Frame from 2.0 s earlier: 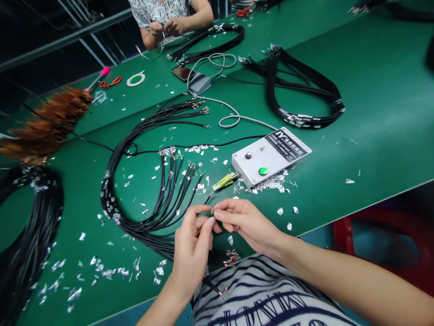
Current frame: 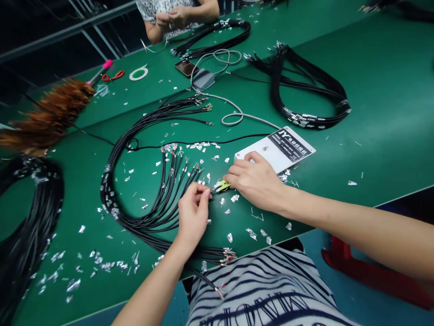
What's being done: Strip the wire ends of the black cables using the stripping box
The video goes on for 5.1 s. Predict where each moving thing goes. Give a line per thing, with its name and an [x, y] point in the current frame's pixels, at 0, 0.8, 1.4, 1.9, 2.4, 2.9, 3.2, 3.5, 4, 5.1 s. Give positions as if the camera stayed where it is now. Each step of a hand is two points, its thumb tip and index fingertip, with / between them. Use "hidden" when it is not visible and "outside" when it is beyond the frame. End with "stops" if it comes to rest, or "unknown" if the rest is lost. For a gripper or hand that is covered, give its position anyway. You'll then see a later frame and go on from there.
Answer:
left hand: [211, 189]/[209, 194] [214, 188]/[213, 193] [203, 192]/[202, 195] [177, 188]/[167, 176] [140, 166]/[127, 161] [194, 241]/[198, 249] [211, 223]/[215, 225] [212, 209]/[220, 212] [208, 207]/[217, 209] [210, 211]/[216, 214]
right hand: [233, 173]/[233, 183] [238, 179]/[231, 175] [279, 182]/[272, 185] [229, 258]/[218, 245] [214, 255]/[204, 257] [224, 230]/[220, 224] [227, 212]/[219, 213] [227, 202]/[218, 199] [211, 202]/[212, 202] [227, 217]/[213, 211]

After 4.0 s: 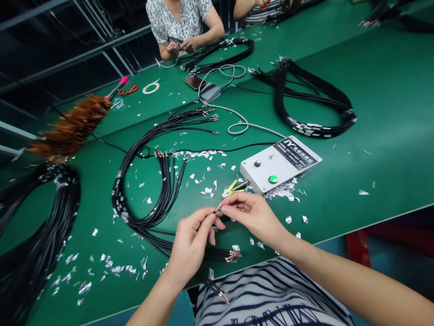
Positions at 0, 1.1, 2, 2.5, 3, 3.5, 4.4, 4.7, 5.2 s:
black cable: [165, 233] [167, 237] [165, 234] [167, 233] [166, 231] [169, 233] [173, 234] [175, 231] [177, 231]
left hand: [215, 213]/[224, 215] [218, 218]/[223, 220] [218, 215]/[217, 221] [213, 217]/[215, 217] [212, 214]/[213, 215] [218, 216]/[220, 209] [220, 214]/[222, 217] [220, 214]/[225, 221] [221, 213]/[227, 220]
right hand: [219, 209]/[219, 208] [234, 223]/[221, 217] [216, 216]/[215, 213] [212, 213]/[211, 213] [213, 214]/[212, 218] [213, 217]/[214, 221] [222, 218]/[225, 223] [231, 213]/[228, 216] [233, 204]/[234, 207]

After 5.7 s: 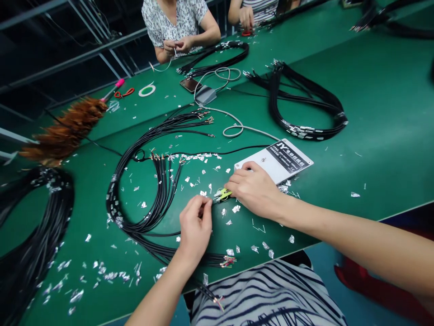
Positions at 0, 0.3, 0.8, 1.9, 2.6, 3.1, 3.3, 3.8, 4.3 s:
black cable: [170, 235] [173, 229] [174, 227] [160, 241] [163, 247] [166, 246] stops
left hand: [210, 201]/[213, 208] [213, 199]/[216, 205] [212, 198]/[215, 204] [210, 217]/[213, 222] [214, 239]/[217, 245] [212, 245]/[219, 248] [213, 245]/[219, 248] [211, 242]/[217, 248] [211, 243]/[219, 244]
right hand: [233, 184]/[234, 192] [233, 183]/[233, 190] [234, 188]/[232, 191] [252, 215]/[244, 212] [225, 235]/[221, 240] [228, 237]/[226, 240] [223, 239]/[223, 243] [230, 232]/[227, 238] [221, 237]/[221, 239]

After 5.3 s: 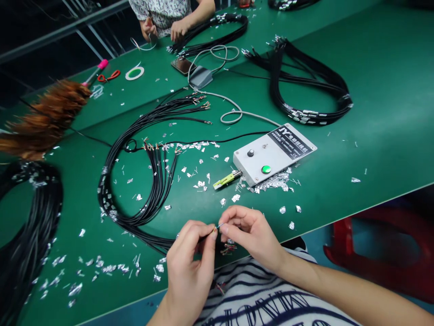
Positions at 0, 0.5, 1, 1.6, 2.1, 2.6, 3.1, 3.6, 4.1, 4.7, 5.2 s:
black cable: [164, 239] [164, 239] [163, 239] [162, 239] [162, 239] [161, 239] [159, 240] [159, 237] [149, 235] [147, 169] hidden
left hand: [212, 231]/[217, 235] [212, 232]/[218, 235] [212, 231]/[217, 237] [212, 232]/[219, 236] [211, 222]/[214, 227] [212, 225]/[215, 228] [211, 222]/[212, 228] [215, 213]/[214, 213] [202, 215]/[203, 218] [148, 163]/[150, 170] [218, 242]/[226, 246]
right hand: [218, 227]/[220, 228] [219, 228]/[220, 229] [217, 226]/[217, 227] [224, 220]/[220, 228] [227, 224]/[221, 230] [212, 219]/[213, 221] [213, 216]/[214, 215] [210, 216]/[216, 221] [219, 202]/[218, 205] [235, 206]/[232, 211] [237, 238]/[235, 243]

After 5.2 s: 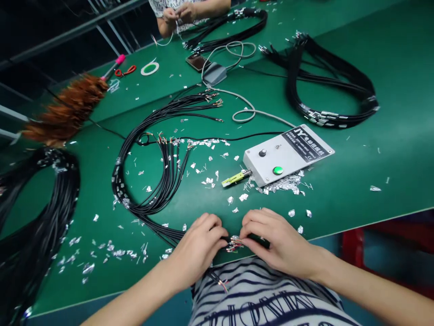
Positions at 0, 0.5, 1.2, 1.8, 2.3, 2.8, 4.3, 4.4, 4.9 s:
black cable: [175, 231] [166, 218] [168, 221] [173, 222] [175, 229] [173, 229] [177, 218] [177, 218] [167, 231]
left hand: [223, 238]/[231, 242] [224, 202]/[224, 208] [225, 200]/[223, 211] [224, 205]/[227, 196] [220, 206]/[226, 210] [216, 203]/[222, 210] [221, 183]/[218, 187] [221, 183]/[218, 187] [213, 188]/[209, 193]
right hand: [243, 236]/[240, 240] [234, 215]/[229, 219] [227, 193]/[224, 194] [221, 202]/[225, 204] [230, 202]/[230, 209] [228, 196]/[236, 201] [251, 174]/[247, 170] [278, 173]/[272, 174] [284, 186]/[279, 188]

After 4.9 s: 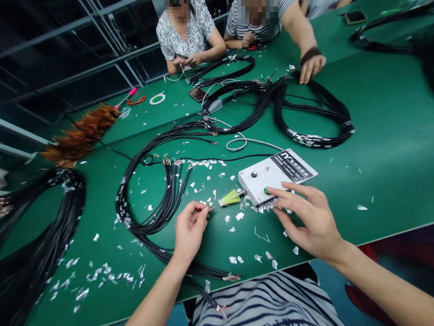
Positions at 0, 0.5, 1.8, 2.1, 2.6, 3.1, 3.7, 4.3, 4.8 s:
black cable: [167, 250] [164, 177] hidden hidden hidden hidden hidden hidden hidden
black cable: hidden hidden [197, 253] [195, 248] [170, 236] [170, 240] [171, 240] [171, 241] [174, 242]
left hand: [211, 207]/[207, 212] [167, 174]/[163, 164] [189, 218]/[191, 208] [182, 203]/[181, 195] [219, 224]/[222, 227] [217, 222]/[223, 229] [218, 221]/[220, 228] [217, 224]/[221, 220] [219, 222]/[223, 223]
right hand: [275, 206]/[270, 209] [232, 309]/[233, 275] [223, 252]/[216, 258] [225, 249]/[218, 255] [232, 225]/[227, 215] [232, 223]/[223, 210] [229, 224]/[225, 213] [217, 221]/[219, 224] [223, 220]/[227, 226]

